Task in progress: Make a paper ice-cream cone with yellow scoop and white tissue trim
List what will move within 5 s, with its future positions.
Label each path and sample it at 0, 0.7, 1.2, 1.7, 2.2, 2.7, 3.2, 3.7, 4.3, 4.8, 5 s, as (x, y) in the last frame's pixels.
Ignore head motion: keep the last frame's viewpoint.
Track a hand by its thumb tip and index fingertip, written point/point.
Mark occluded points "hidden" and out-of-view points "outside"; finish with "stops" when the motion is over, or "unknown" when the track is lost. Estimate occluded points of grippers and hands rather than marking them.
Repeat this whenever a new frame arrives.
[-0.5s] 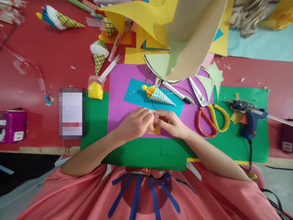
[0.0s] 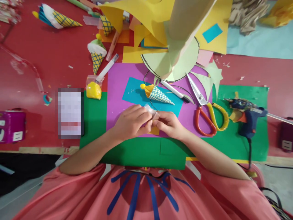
small clear bag of white clay: (152, 112) (153, 114) (155, 115) (155, 112) (151, 110) (151, 106) (150, 107) (148, 110) (152, 106) stops
left hand: (151, 119)/(146, 125) (153, 122)/(147, 129) (151, 126)/(148, 125) (154, 119)/(154, 106) (150, 112)/(150, 108) (147, 105)/(149, 92) (151, 110)/(146, 105) (152, 110)/(149, 104) (151, 115)/(149, 98) (150, 114)/(144, 106) (150, 115)/(148, 100)
right hand: (151, 122)/(153, 128) (154, 125)/(158, 132) (157, 122)/(159, 131) (164, 109)/(168, 116) (160, 109)/(158, 109) (159, 110)/(156, 104) (158, 112)/(154, 105) (153, 117)/(151, 108) (157, 113)/(156, 102) (159, 112)/(158, 108) (159, 111)/(156, 104)

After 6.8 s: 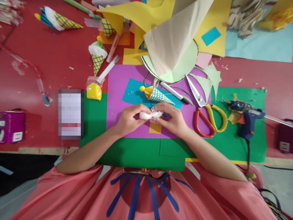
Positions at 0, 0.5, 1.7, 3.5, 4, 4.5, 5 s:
small clear bag of white clay: (149, 116) (149, 113) (146, 107) (113, 81) stops
piece of white clay: (158, 114) (158, 114) (178, 96) (176, 100) (153, 119) (148, 111) (154, 115)
left hand: (152, 118)/(149, 115) (153, 115)/(148, 112) (148, 105)/(143, 103) unknown
right hand: (151, 119)/(151, 113) (151, 119)/(152, 113) (175, 95)/(172, 95) (176, 92)/(173, 101) (149, 124)/(151, 118) (162, 108)/(158, 109) (151, 119)/(149, 115)

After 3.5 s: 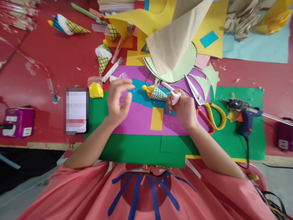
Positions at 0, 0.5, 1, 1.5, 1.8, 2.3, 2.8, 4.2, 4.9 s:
piece of white clay: (175, 97) (154, 115) (150, 108) (155, 112) (153, 111) (155, 110) (155, 109) (156, 110) (152, 110)
right hand: (176, 90)/(173, 98) (151, 120)/(152, 114) (162, 105)/(158, 106) (152, 115)/(151, 112) (154, 116)/(153, 108) (154, 114)/(155, 112) (153, 113)/(154, 106) stops

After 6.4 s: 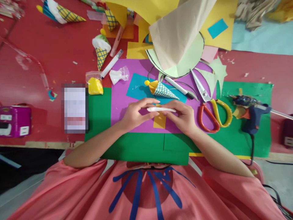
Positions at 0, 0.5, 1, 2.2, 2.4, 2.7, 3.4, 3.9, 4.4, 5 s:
left hand: (159, 115)/(159, 104) (159, 116)/(160, 106) (159, 114)/(159, 110) (157, 114)/(161, 107) (158, 114)/(159, 109) (158, 117)/(162, 104) (157, 116)/(162, 105) (158, 119)/(162, 102) (156, 114)/(160, 107) (157, 117)/(160, 112)
right hand: (161, 112)/(160, 109) (162, 112)/(160, 109) (162, 114)/(161, 108) (162, 113)/(160, 108) (162, 114)/(160, 109) (162, 112)/(161, 110) (162, 113)/(161, 109) (164, 114)/(163, 109) (164, 115)/(164, 107) (162, 119)/(160, 109)

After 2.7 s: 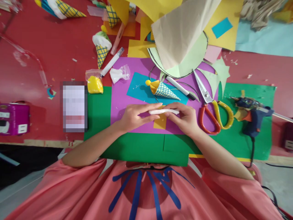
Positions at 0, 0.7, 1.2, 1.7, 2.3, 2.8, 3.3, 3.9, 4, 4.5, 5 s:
left hand: (159, 118)/(163, 104) (158, 116)/(163, 106) (159, 120)/(163, 103) (156, 115)/(161, 108) (158, 118)/(160, 112) (159, 116)/(159, 113) (157, 115)/(158, 112) (158, 116)/(160, 112) (158, 115)/(158, 112) (160, 117)/(162, 112) (159, 118)/(164, 105)
right hand: (163, 113)/(162, 110) (163, 114)/(162, 109) (165, 115)/(164, 109) (165, 116)/(165, 108) (163, 120)/(161, 109) (160, 119)/(160, 112) (162, 120)/(162, 108) (162, 119)/(162, 109) (162, 119)/(162, 108) (161, 117)/(162, 113) (163, 114)/(162, 112)

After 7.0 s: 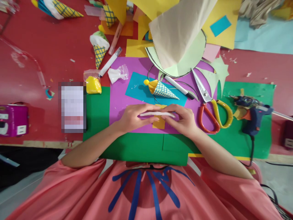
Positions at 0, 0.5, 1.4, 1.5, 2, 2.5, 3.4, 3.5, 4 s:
left hand: (159, 120)/(160, 109) (157, 114)/(156, 110) (159, 121)/(159, 111) (160, 121)/(158, 113) (158, 117)/(157, 113) (158, 115)/(157, 114) (160, 115)/(158, 118) (161, 118)/(159, 118) (160, 116)/(157, 120)
right hand: (161, 116)/(160, 113) (159, 118)/(160, 105) (160, 116)/(158, 115) (160, 117)/(158, 116) (160, 118)/(158, 115) (160, 123)/(159, 105) (162, 118)/(156, 114) stops

